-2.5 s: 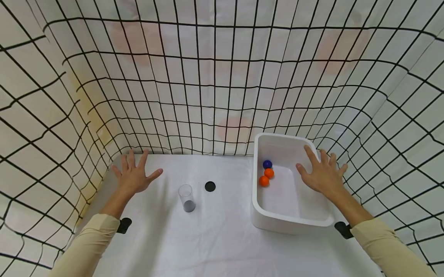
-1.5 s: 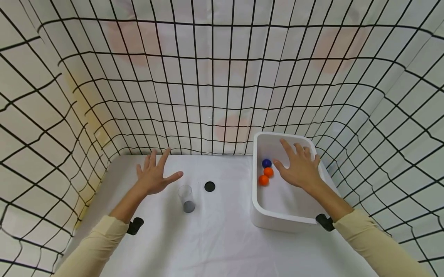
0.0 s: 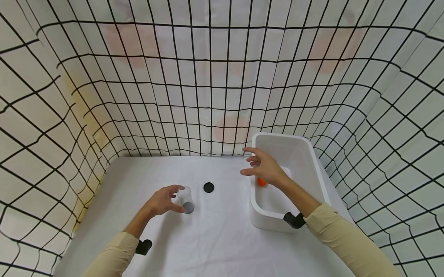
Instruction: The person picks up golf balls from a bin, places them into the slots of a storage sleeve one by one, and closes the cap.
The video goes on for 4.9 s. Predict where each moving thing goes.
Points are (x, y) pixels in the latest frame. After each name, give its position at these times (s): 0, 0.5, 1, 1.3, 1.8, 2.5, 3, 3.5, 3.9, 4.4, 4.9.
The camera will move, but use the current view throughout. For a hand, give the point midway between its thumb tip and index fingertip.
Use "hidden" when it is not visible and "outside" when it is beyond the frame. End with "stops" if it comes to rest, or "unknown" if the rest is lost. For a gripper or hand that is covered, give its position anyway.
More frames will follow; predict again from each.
clear plastic storage sleeve: (186, 200) (186, 200) (183, 197) (185, 190) (187, 182) (185, 180) (186, 181) (184, 181) (182, 182) (181, 183) (178, 185)
left hand: (188, 199) (189, 201) (187, 198) (189, 192) (192, 182) (191, 179) (192, 180) (190, 180) (188, 181) (186, 183) (184, 184)
right hand: (245, 160) (238, 163) (246, 158) (255, 151) (266, 149) (264, 159) (268, 169) (267, 173) (264, 175) (264, 177) (263, 180)

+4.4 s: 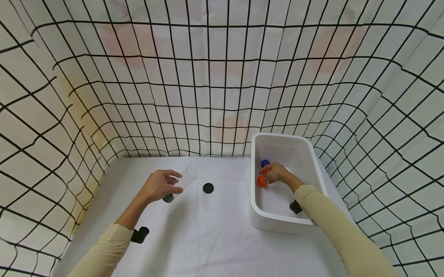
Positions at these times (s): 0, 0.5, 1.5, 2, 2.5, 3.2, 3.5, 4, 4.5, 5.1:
clear plastic storage sleeve: (180, 185) (177, 186) (177, 186) (181, 185) (186, 182) (208, 179) (211, 178) (212, 178) (211, 177) (204, 178)
orange golf ball: (262, 181) (259, 181) (259, 174) (267, 159) (259, 150) (231, 161) (226, 164) (226, 166) (202, 188) (195, 189)
left hand: (185, 184) (183, 185) (183, 185) (187, 184) (193, 180) (214, 178) (217, 177) (219, 177) (218, 177) (211, 177)
right hand: (264, 178) (263, 181) (262, 175) (269, 158) (261, 150) (233, 160) (228, 164) (227, 165) (227, 165) (243, 148)

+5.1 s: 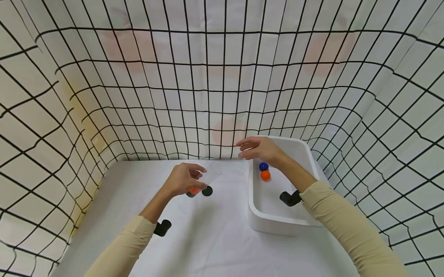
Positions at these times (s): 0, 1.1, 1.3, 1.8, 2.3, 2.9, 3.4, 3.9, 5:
clear plastic storage sleeve: (203, 180) (198, 183) (197, 183) (195, 183) (195, 183) (194, 183) (193, 183) (193, 183) (205, 182)
orange golf ball: (194, 190) (189, 193) (188, 193) (186, 193) (187, 193) (185, 193) (185, 193) (185, 193) (195, 192)
orange golf ball: (266, 175) (266, 175) (266, 175) (266, 175) (266, 175) (264, 176) (263, 177) (265, 170) (225, 165)
left hand: (210, 179) (204, 182) (203, 182) (202, 182) (201, 181) (200, 182) (199, 182) (199, 182) (211, 181)
right hand: (241, 150) (263, 166) (264, 167) (268, 172) (269, 175) (267, 176) (266, 178) (267, 171) (229, 165)

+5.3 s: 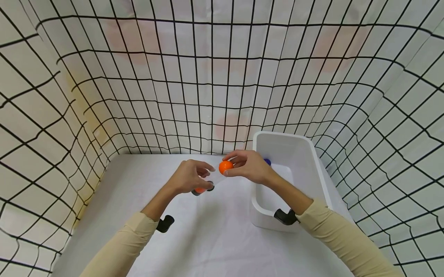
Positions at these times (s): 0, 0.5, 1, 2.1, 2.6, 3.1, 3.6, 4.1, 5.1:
clear plastic storage sleeve: (209, 179) (210, 179) (208, 180) (203, 181) (200, 181) stops
orange golf ball: (200, 189) (201, 189) (197, 191) (193, 192) (191, 192) stops
orange golf ball: (225, 168) (225, 170) (206, 181) (202, 182) (200, 182) stops
blue golf ball: (268, 162) (268, 162) (268, 162) (268, 162) (268, 162) (264, 163) (264, 171) (264, 171) (266, 160)
left hand: (217, 179) (218, 179) (215, 180) (209, 181) (207, 181) (205, 182) (203, 183) (201, 183) (204, 182)
right hand: (227, 167) (227, 168) (245, 152) (273, 152) (269, 159) (268, 162) (266, 169) (267, 171) (268, 159)

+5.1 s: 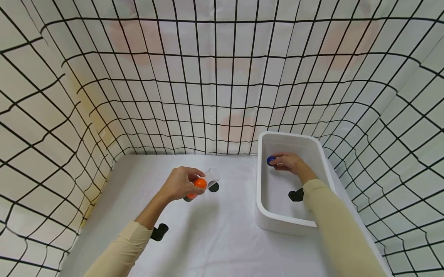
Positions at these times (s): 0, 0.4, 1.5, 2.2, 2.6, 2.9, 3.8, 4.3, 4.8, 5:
clear plastic storage sleeve: (201, 185) (205, 184) (212, 184) (214, 184) (214, 185) (204, 184) (174, 184) (174, 187) stops
orange golf ball: (191, 195) (195, 195) (202, 195) (204, 195) (202, 196) (194, 195) (167, 195) (167, 198) (169, 202) (170, 201)
orange golf ball: (200, 185) (204, 184) (211, 185) (214, 185) (211, 186) (203, 184) (173, 185) (173, 188) (175, 191) (176, 191)
blue golf ball: (271, 161) (272, 151) (231, 172) (229, 176) (222, 180) (212, 178) (181, 176) (181, 180) (183, 183) (183, 182)
left hand: (208, 183) (211, 183) (219, 185) (221, 185) (220, 187) (211, 184) (180, 183) (180, 186) (182, 189) (182, 189)
right hand: (274, 160) (275, 150) (233, 171) (230, 175) (230, 175) (229, 166) (208, 156) (208, 166) (213, 179) (214, 182)

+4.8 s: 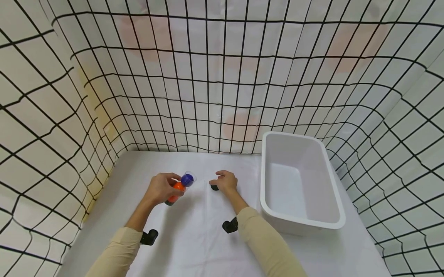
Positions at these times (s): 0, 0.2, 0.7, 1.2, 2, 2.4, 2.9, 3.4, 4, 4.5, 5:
clear plastic storage sleeve: (179, 188) (180, 187) (181, 187) (181, 189) (186, 190) (194, 189) (200, 188) stops
black round cap: (214, 186) (215, 185) (216, 184) (216, 184) (218, 177) (219, 166) (216, 166) (217, 168) (214, 174) stops
orange golf ball: (173, 199) (174, 198) (174, 198) (175, 199) (181, 200) (190, 200) (196, 199) stops
orange golf ball: (179, 189) (180, 188) (181, 187) (181, 189) (186, 191) (194, 190) (200, 189) stops
blue golf ball: (187, 180) (188, 180) (189, 180) (190, 180) (194, 182) (200, 181) (207, 181) stops
left hand: (186, 186) (187, 186) (188, 186) (188, 187) (193, 188) (200, 187) (207, 186) stops
right hand: (216, 177) (217, 180) (217, 184) (217, 185) (220, 177) (220, 167) (216, 164) (217, 168) (217, 175) stops

